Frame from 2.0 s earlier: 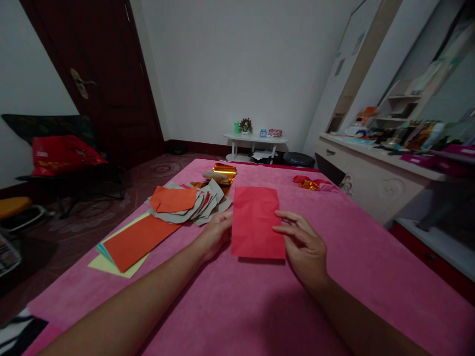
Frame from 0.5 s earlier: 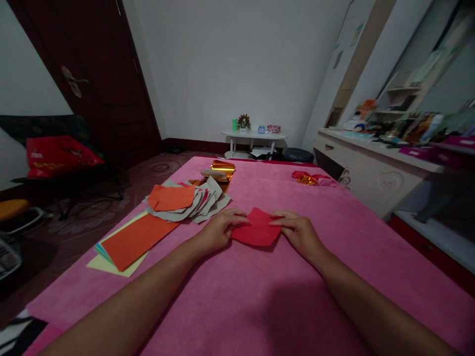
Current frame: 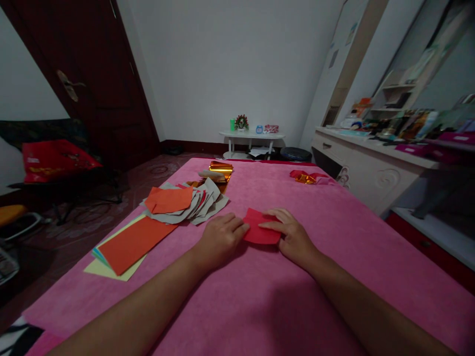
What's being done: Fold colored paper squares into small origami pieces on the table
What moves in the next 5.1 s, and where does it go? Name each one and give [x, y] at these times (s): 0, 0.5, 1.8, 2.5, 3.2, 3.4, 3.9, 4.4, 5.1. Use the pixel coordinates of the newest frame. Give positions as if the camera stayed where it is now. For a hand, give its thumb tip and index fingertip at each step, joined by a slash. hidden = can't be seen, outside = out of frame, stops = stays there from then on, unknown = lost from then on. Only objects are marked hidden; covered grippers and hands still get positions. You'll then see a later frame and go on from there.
red paper sheet: [259, 227] [260, 227] [248, 217] [244, 218] [245, 222] [244, 222] [245, 222] stops
left hand: [243, 235]/[249, 228] [248, 240]/[254, 233] [242, 226]/[231, 208] [235, 210]/[234, 217] [238, 214]/[236, 216] [237, 212]/[235, 218] [238, 214]/[237, 217] [234, 210]/[235, 218] [237, 213]/[234, 220]
right hand: [273, 230]/[258, 224] [273, 230]/[260, 221] [256, 220]/[259, 209] [258, 210]/[259, 218] [257, 210]/[258, 218] [258, 210]/[256, 216] [258, 210]/[258, 213] [261, 208]/[257, 210] [264, 208]/[260, 211]

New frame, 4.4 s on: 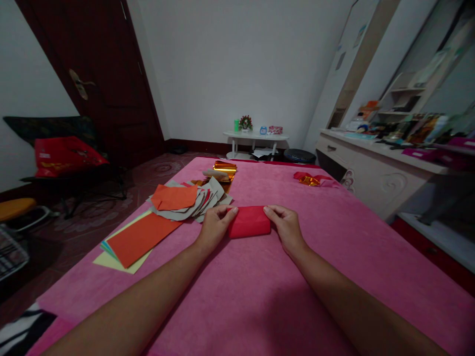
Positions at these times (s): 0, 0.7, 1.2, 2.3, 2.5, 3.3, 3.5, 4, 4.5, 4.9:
left hand: [239, 209]/[239, 217] [242, 212]/[238, 219] [239, 209]/[237, 221] [236, 209]/[234, 209] [237, 211]/[234, 196] [242, 219]/[245, 209] [245, 225]/[251, 212] [249, 225]/[252, 210] [246, 221]/[251, 210] [242, 216]/[241, 206]

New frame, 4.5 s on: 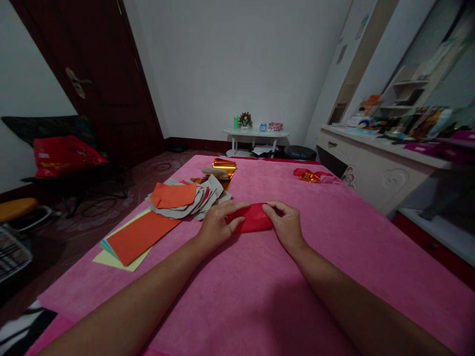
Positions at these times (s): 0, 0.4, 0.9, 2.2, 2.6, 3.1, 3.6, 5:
left hand: [245, 218]/[250, 207] [241, 213]/[240, 204] [237, 209]/[236, 204] [237, 210]/[232, 202] [240, 210]/[235, 206] [234, 203]/[234, 204] [235, 203]/[234, 206] [238, 219]/[246, 220]
right hand: [265, 206]/[262, 208] [267, 204]/[264, 206] [269, 203]/[266, 203] [269, 203]/[266, 203] [269, 203]/[266, 204] [269, 204]/[265, 204] [269, 204]/[265, 205] [270, 215]/[267, 217]

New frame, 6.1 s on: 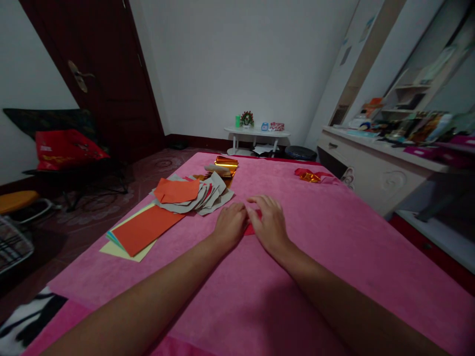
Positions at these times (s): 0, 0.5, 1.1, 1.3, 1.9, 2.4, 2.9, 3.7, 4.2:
red paper sheet: [249, 227] [261, 221] [257, 223] [258, 223] [260, 204] [247, 199] [249, 195] [248, 188] [251, 192]
right hand: [252, 210]/[248, 203] [221, 228]/[241, 199] [261, 231]/[263, 213] [271, 224]/[271, 206] [267, 203]/[268, 203] [260, 198]/[258, 204] [261, 201]/[262, 215] [290, 190]/[288, 209] [264, 199]/[261, 213]

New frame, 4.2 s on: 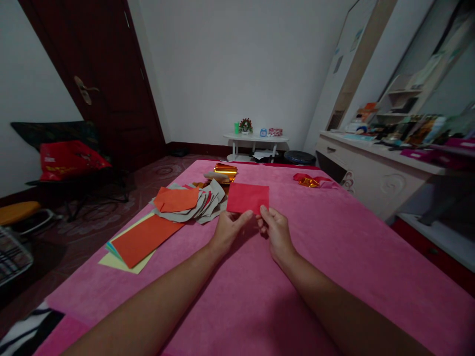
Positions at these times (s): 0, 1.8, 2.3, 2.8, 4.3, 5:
red paper sheet: [249, 199] [252, 202] [250, 206] [258, 219] [254, 221] [257, 218]
left hand: [252, 210]/[250, 223] [245, 205]/[240, 225] [248, 208]/[244, 212] [250, 221]/[254, 212] [262, 240]/[253, 215] [253, 227]/[248, 201]
right hand: [262, 206]/[259, 220] [267, 205]/[270, 226] [265, 207]/[269, 226] [265, 213]/[272, 206] [261, 224]/[256, 207] [268, 218]/[267, 200]

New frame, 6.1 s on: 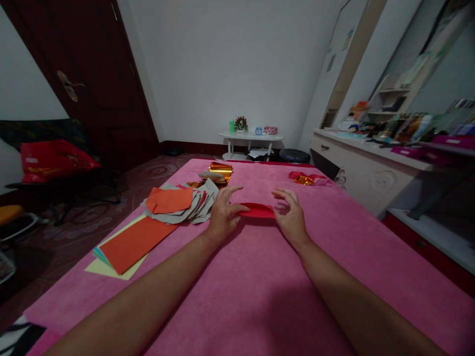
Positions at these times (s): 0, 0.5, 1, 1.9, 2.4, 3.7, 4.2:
red paper sheet: [256, 211] [252, 210] [254, 214] [250, 208] stops
right hand: [275, 208]/[272, 193] [278, 214]/[269, 212] [271, 205]/[262, 200] [261, 216]/[258, 210] [261, 217]/[258, 220] [261, 211]/[249, 207] [259, 207]/[255, 195]

